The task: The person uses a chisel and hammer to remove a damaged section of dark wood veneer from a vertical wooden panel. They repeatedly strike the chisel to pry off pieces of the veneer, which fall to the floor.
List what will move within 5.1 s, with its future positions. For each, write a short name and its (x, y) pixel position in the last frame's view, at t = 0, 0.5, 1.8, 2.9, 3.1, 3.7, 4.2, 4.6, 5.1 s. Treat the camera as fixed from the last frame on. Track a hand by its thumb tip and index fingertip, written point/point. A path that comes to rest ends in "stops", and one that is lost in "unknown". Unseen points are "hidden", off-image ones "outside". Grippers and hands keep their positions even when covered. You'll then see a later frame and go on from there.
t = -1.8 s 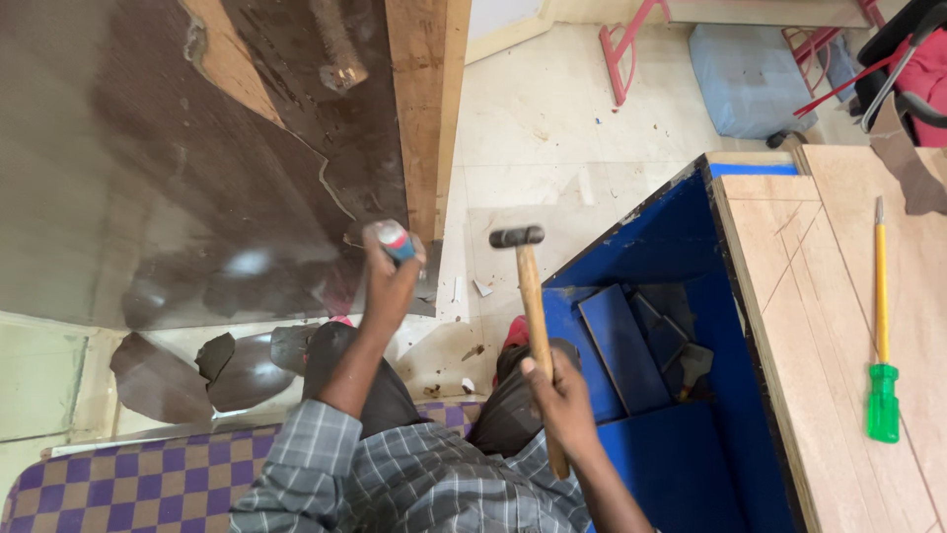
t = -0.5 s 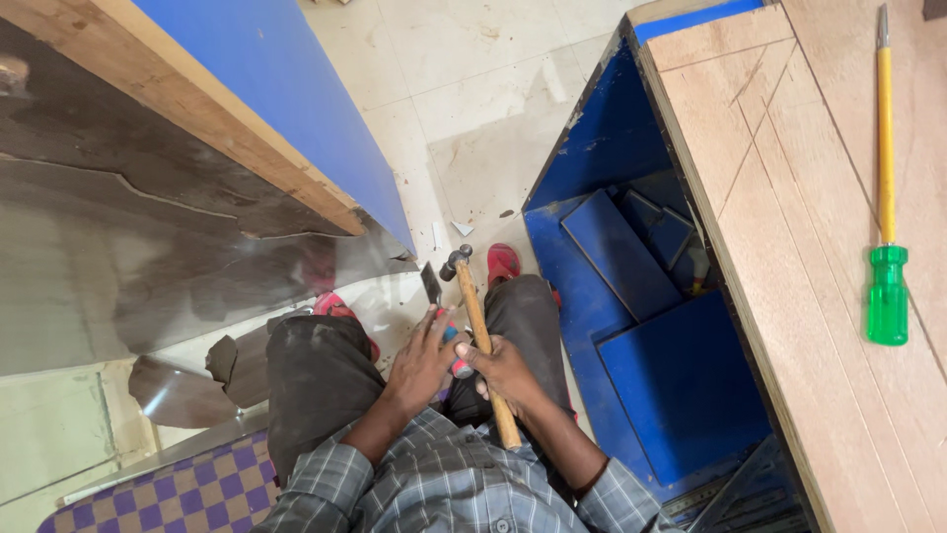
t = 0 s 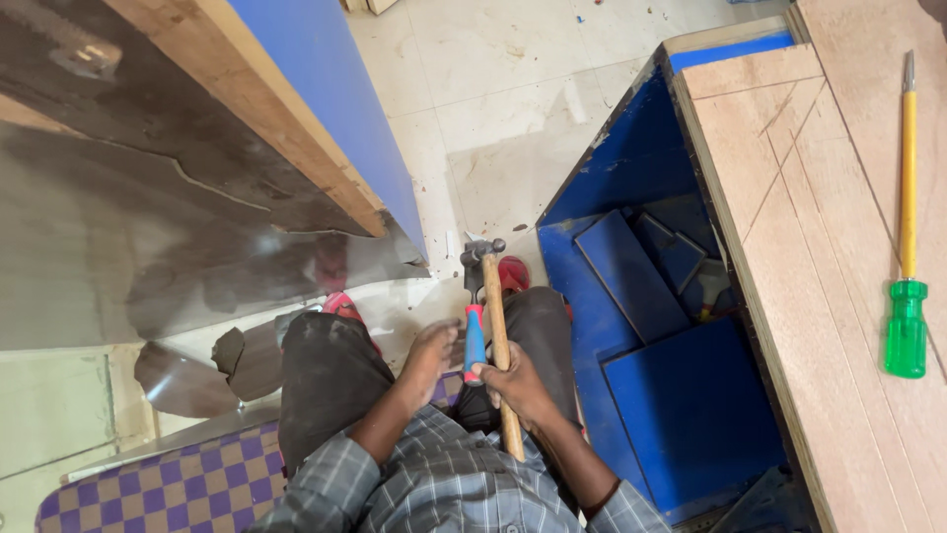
chisel with blue and red handle: (473, 318) (461, 309) (434, 272) (437, 252) (444, 250) (446, 233) (445, 236) (456, 235) (455, 246)
ball-peen hammer with wooden handle: (499, 335) (485, 327) (520, 323) (538, 354) (533, 354) (541, 336) (530, 332) (540, 329) (527, 331)
left hand: (453, 332)/(459, 324) (469, 322)/(471, 332) (445, 278)/(450, 288) (441, 253)/(458, 258) (452, 245)/(479, 250) (450, 222)/(482, 225) (448, 223)/(483, 229) (455, 226)/(479, 240) (464, 243)/(478, 256)
right hand: (473, 366)/(483, 358) (470, 364)/(474, 351) (497, 346)/(510, 340) (520, 402)/(534, 397) (519, 409)/(529, 392) (527, 390)/(540, 385) (522, 396)/(534, 386) (530, 387)/(542, 386) (527, 389)/(536, 378)

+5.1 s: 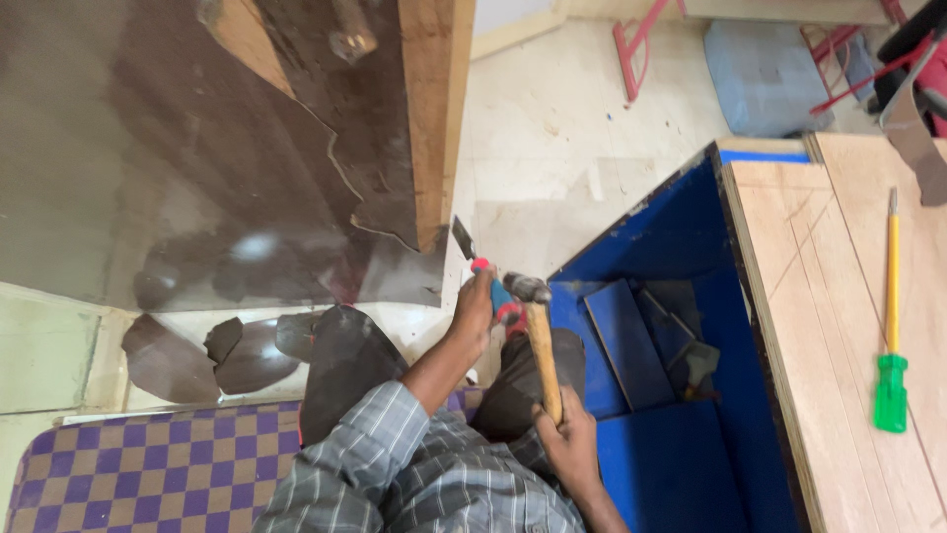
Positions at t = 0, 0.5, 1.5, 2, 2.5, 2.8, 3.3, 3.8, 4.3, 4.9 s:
chisel with blue and red handle: (482, 269) (469, 256) (452, 192) (460, 146) (442, 139) (445, 139) (436, 141) stops
ball-peen hammer with wooden handle: (543, 352) (581, 343) (602, 331) (626, 310) (573, 278) (578, 280) (577, 266) (618, 255) (563, 270) (628, 264)
left hand: (491, 268)/(501, 281) (483, 273)/(487, 273) (475, 198)/(480, 196) (479, 140)/(496, 145) (454, 127)/(474, 131) (454, 124)/(475, 130) (445, 124)/(462, 126) (446, 125)/(464, 132) (447, 120)/(468, 130) (437, 123)/(459, 130)
right hand: (538, 407)/(546, 397) (564, 392)/(576, 378) (573, 375)/(579, 362) (593, 357)/(592, 354) (546, 302)/(545, 315) (555, 297)/(553, 310) (559, 288)/(559, 300) (579, 276)/(573, 285) (543, 289)/(540, 299) (592, 270)/(585, 282)

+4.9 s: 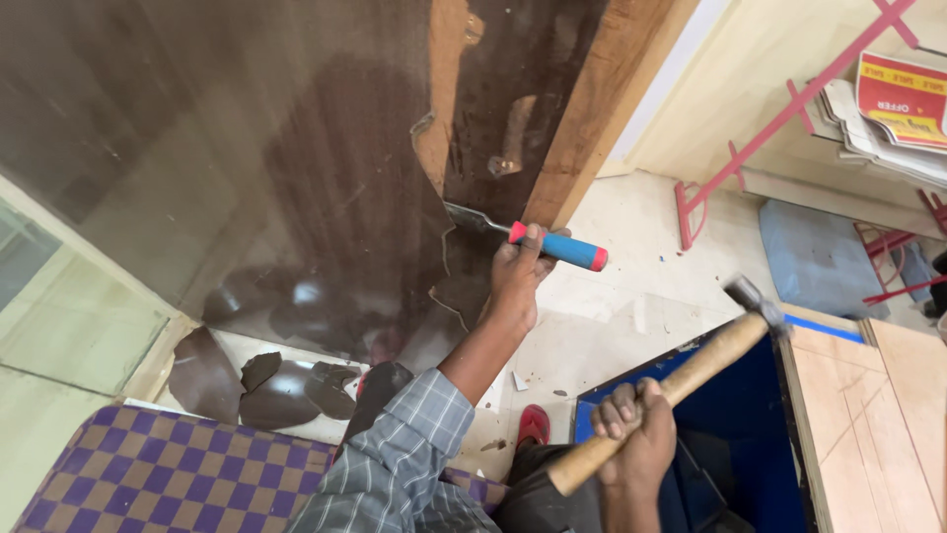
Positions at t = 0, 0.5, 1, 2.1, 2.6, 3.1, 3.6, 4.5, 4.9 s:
chisel with blue and red handle: (519, 234) (518, 229) (515, 237) (518, 357) (525, 371) (511, 376) (502, 373) (503, 307) (523, 285)
ball-peen hammer with wooden handle: (678, 385) (618, 381) (605, 381) (592, 415) (573, 413) (554, 419) (551, 406) (592, 401) (619, 427)
small dark veneer fragment: hidden hidden (431, 209) (431, 209) (428, 194) (397, 261) (375, 308) (353, 364) (353, 364)
left hand: (531, 224)/(544, 233) (525, 221)/(537, 230) (522, 232)/(537, 239) (525, 367)/(538, 377) (465, 266)/(471, 227) (391, 275)/(391, 265) (387, 315)/(376, 295) (516, 307)/(517, 312) (534, 280)/(542, 286)
right hand: (643, 383)/(633, 392) (604, 379)/(600, 390) (586, 396)/(582, 406) (564, 438)/(565, 427) (536, 430)/(550, 422) (521, 435)/(530, 425) (514, 434)/(530, 422) (570, 409)/(572, 416) (602, 440)/(595, 446)

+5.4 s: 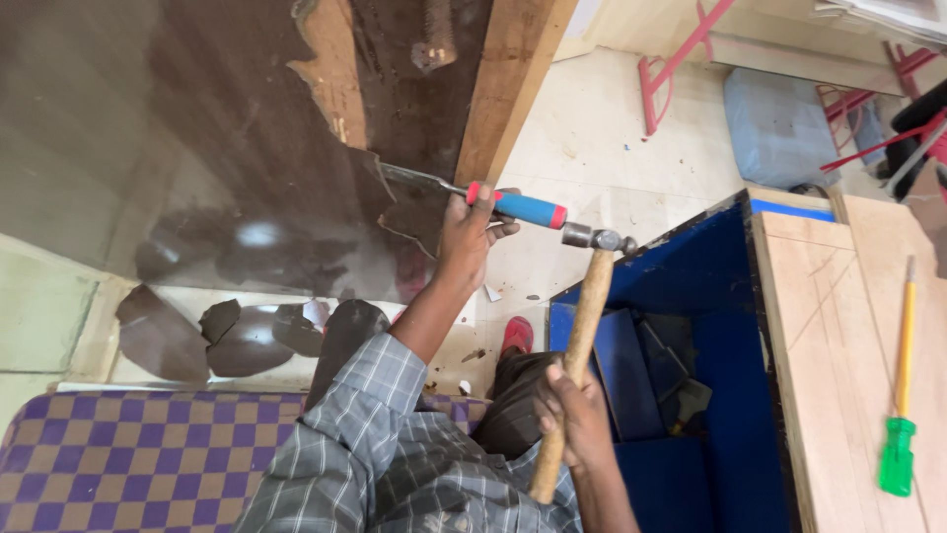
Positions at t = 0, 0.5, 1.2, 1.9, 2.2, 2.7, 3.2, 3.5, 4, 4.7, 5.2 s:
chisel with blue and red handle: (476, 194) (477, 191) (482, 189) (338, 275) (451, 272) (481, 246) (480, 230) (472, 226) (474, 221) stops
ball-peen hammer with wooden handle: (579, 351) (580, 340) (613, 329) (561, 347) (571, 357) (590, 364) (575, 371) (604, 356) (588, 353) (577, 336) (580, 341)
left hand: (484, 187)/(493, 191) (483, 184)/(493, 191) (489, 183)/(495, 191) (341, 270)/(346, 270) (461, 274)/(462, 273) (491, 243)/(493, 247) (490, 227)/(493, 234) (482, 220)/(486, 227) (485, 214)/(489, 221) (483, 212)/(485, 216) (479, 210)/(482, 216)
right hand: (554, 368)/(556, 376) (550, 357)/(556, 364) (572, 336)/(577, 346) (539, 355)/(541, 364) (548, 369)/(550, 375) (568, 374)/(568, 379) (556, 378)/(554, 381) (588, 356)/(580, 368) (565, 353)/(567, 367) (563, 338)/(565, 347) (569, 336)/(568, 346)

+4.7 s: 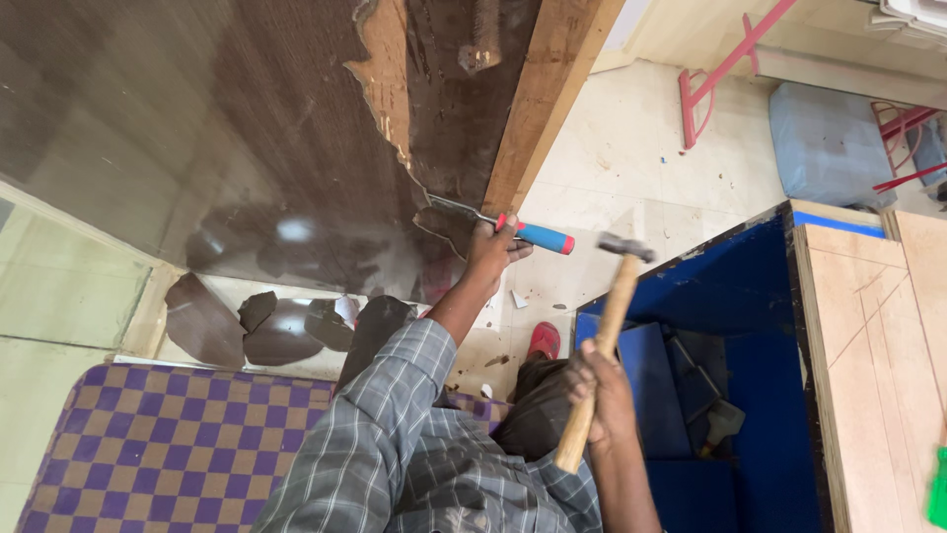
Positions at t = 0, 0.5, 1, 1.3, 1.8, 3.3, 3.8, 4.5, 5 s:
chisel with blue and red handle: (502, 222) (498, 222) (495, 221) (483, 232) (385, 267) (489, 235) (482, 232) (471, 246) (445, 264)
ball-peen hammer with wooden handle: (604, 343) (606, 349) (608, 340) (530, 347) (583, 367) (561, 367) (563, 354) (571, 357) (548, 352)
left hand: (513, 216)/(515, 221) (510, 214)/(512, 220) (508, 215)/(508, 220) (495, 230)/(494, 233) (398, 263)/(399, 266) (502, 229)/(503, 234) (494, 227)/(492, 229) (480, 244)/(482, 243) (440, 259)/(450, 258)
right hand: (589, 345)/(591, 353) (595, 343)/(594, 353) (585, 338)/(588, 341) (511, 363)/(515, 363) (556, 374)/(561, 376) (552, 367)/(552, 381) (547, 353)/(549, 363) (555, 353)/(555, 357) (532, 348)/(526, 349)

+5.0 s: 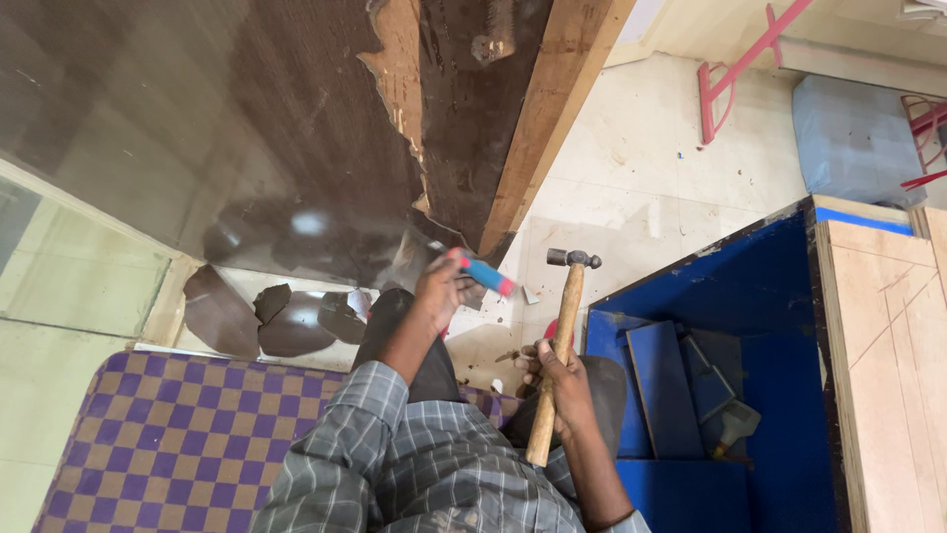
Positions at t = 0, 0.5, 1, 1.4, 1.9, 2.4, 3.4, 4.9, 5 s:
chisel with blue and red handle: (457, 259) (466, 260) (477, 237) (479, 231) (482, 228) (480, 227) (471, 228) (515, 277) (518, 267)
ball-peen hammer with wooden handle: (561, 348) (596, 359) (586, 368) (608, 350) (600, 330) (600, 331) (598, 312) (590, 390) (592, 390)
left hand: (453, 254)/(463, 253) (467, 252)/(474, 260) (477, 229)/(491, 237) (476, 222)/(491, 230) (479, 215)/(490, 224) (478, 213)/(489, 222) (465, 214)/(482, 224) (511, 260)/(517, 273) (513, 251)/(523, 265)
right hand: (544, 343)/(538, 345) (578, 354)/(576, 364) (568, 367)/(566, 378) (582, 363)/(580, 370) (563, 355)/(573, 358) (565, 348)/(575, 355) (556, 338)/(566, 339) (564, 399)/(572, 402) (566, 398)/(574, 401)

